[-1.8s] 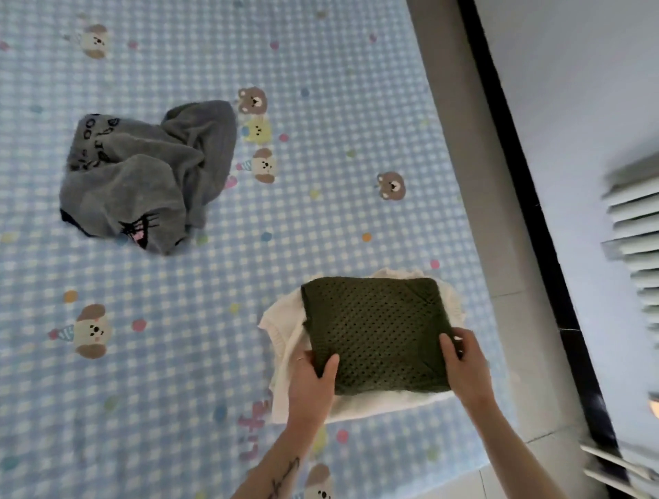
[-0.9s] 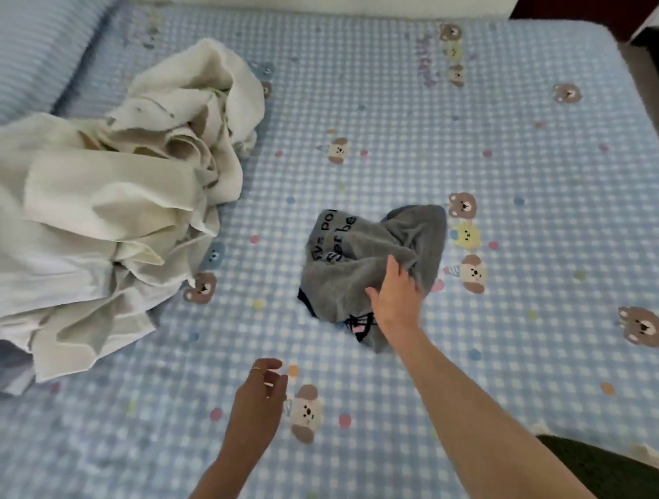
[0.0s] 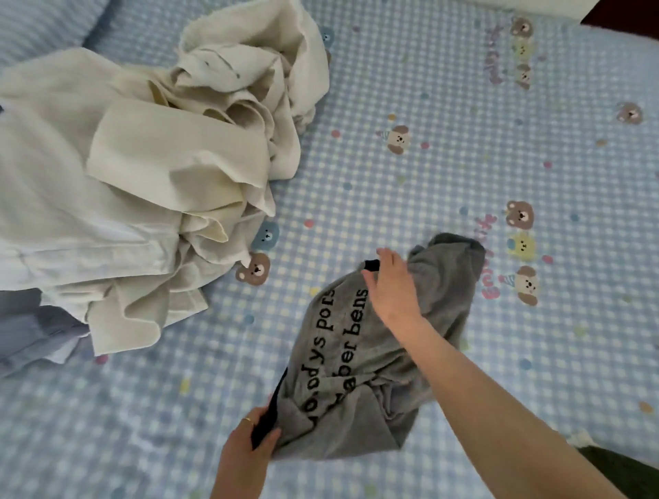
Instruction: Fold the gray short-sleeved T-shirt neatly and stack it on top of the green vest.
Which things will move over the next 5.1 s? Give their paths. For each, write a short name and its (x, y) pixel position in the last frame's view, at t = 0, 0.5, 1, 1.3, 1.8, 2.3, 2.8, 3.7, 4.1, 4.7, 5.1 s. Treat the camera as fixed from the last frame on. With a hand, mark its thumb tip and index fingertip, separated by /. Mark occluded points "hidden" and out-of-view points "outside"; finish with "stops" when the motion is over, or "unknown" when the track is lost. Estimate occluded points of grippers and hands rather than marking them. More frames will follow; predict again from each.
gray short-sleeved T-shirt: (369, 360) (379, 359) (390, 352) (388, 346) (383, 348) (460, 404) outside hidden hidden outside (544, 432)
left hand: (278, 432)/(277, 413) (288, 406)/(278, 418) (263, 412)/(278, 403) (307, 424)/(289, 390) (291, 411)/(279, 407) (343, 452)/(365, 422) unknown
right hand: (365, 266)/(380, 247) (382, 298)/(383, 289) (417, 420)/(425, 404) (368, 409)/(379, 368) (386, 394)/(380, 381) outside/(636, 491) unknown

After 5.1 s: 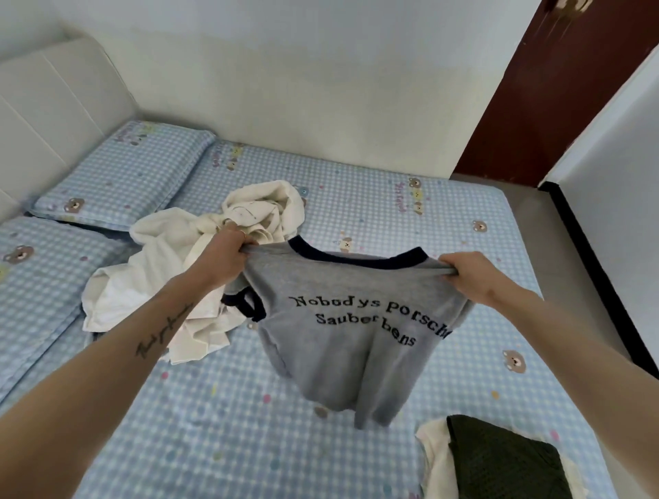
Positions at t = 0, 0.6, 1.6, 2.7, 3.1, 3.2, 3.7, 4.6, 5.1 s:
gray short-sleeved T-shirt: (350, 329) (344, 292) (335, 372) (338, 373) (338, 387) (338, 387) (338, 380) (338, 382) (340, 387)
left hand: (237, 250)/(256, 248) (243, 320)/(268, 315) (250, 415)/(251, 412) (282, 459)/(283, 455) (288, 450)/(284, 442) (294, 385)/(294, 388) (291, 296)/(292, 289) (285, 300)/(286, 299) (296, 292)/(291, 281)
right hand: (452, 272)/(447, 281) (428, 343)/(418, 334) (405, 444)/(411, 444) (370, 496)/(373, 478) (378, 423)/(382, 428) (392, 372)/(393, 376) (401, 303)/(404, 306) (416, 307)/(417, 306) (422, 309)/(427, 304)

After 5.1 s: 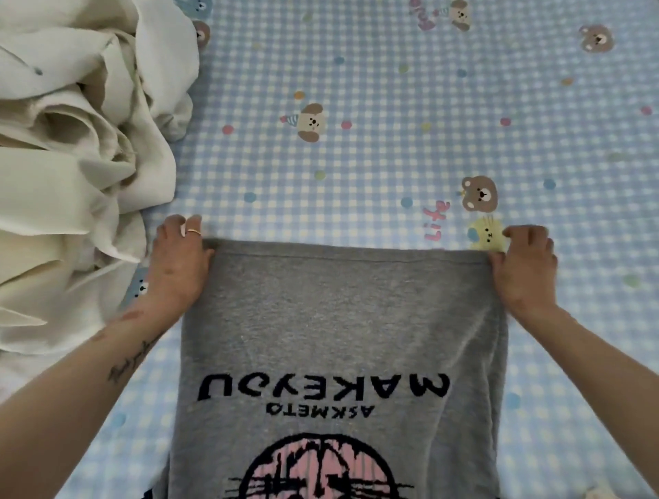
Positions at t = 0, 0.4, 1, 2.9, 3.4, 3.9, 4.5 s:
gray short-sleeved T-shirt: (335, 422) (334, 415) (334, 415) (358, 326) (407, 334) (405, 333) (489, 388)
left hand: (208, 253)/(194, 228) (194, 490)/(195, 432) outside (205, 412)/(190, 414) (385, 419)/(413, 445) (452, 413)/(474, 433) outside/(497, 498)
right hand: (495, 252)/(507, 237) (479, 440)/(476, 402) outside (197, 275)/(195, 260) (418, 243)/(411, 237) (451, 289)/(459, 267) outside/(649, 405)

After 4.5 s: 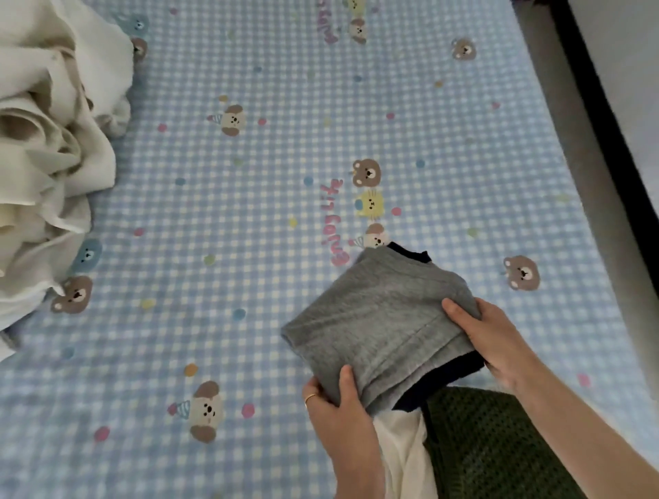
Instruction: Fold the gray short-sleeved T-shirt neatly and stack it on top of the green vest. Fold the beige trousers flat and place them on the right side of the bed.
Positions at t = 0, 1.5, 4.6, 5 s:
left hand: (341, 362)/(329, 365) outside unknown
right hand: (438, 298)/(437, 300) (211, 414)/(220, 387) outside unknown

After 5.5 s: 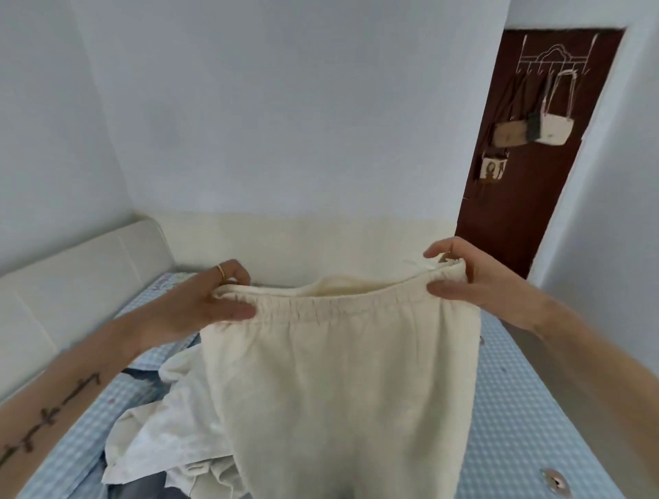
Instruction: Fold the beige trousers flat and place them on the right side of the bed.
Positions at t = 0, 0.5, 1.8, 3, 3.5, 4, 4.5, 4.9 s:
beige trousers: (345, 396) (342, 390) (351, 370) (366, 344) (362, 471) outside outside outside
left hand: (257, 310)/(252, 295) (271, 280)/(269, 280) (330, 273)/(328, 268) (343, 356)/(343, 354) outside outside outside outside
right hand: (427, 287)/(426, 265) (423, 276)/(437, 277) (383, 268)/(381, 262) (389, 355)/(386, 352) outside outside outside outside

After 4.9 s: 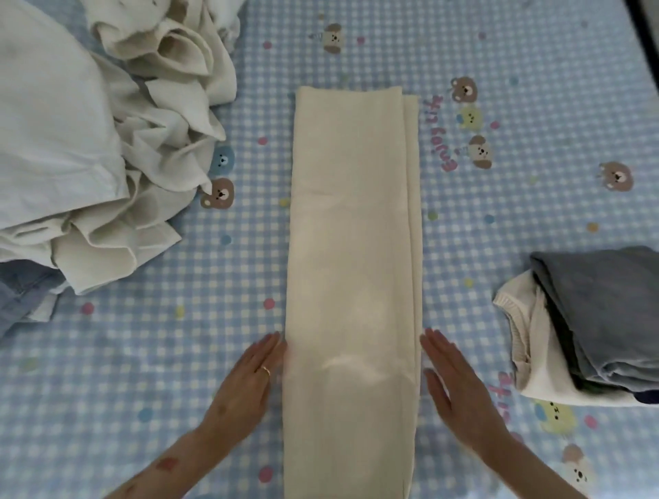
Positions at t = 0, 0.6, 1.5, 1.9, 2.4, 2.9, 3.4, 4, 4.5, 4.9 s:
beige trousers: (353, 298) (354, 234) (361, 202) (356, 303) (353, 343) (353, 343) (355, 346) (362, 286) (356, 272) (358, 267)
left hand: (264, 372)/(284, 343) (301, 159)/(291, 145) (307, 124)/(308, 115) (290, 296)/(301, 301) (273, 345)/(302, 334) outside/(318, 494) (308, 472)/(319, 474) (315, 263)/(329, 256) (327, 190)/(328, 196) (336, 255)/(336, 230)
right hand: (426, 369)/(418, 337) (390, 134)/(404, 141) (434, 112)/(434, 105) (421, 312)/(413, 304) (426, 359)/(410, 339) outside/(379, 490) outside/(375, 487) (421, 298)/(428, 278) (399, 222)/(407, 211) (371, 220)/(376, 207)

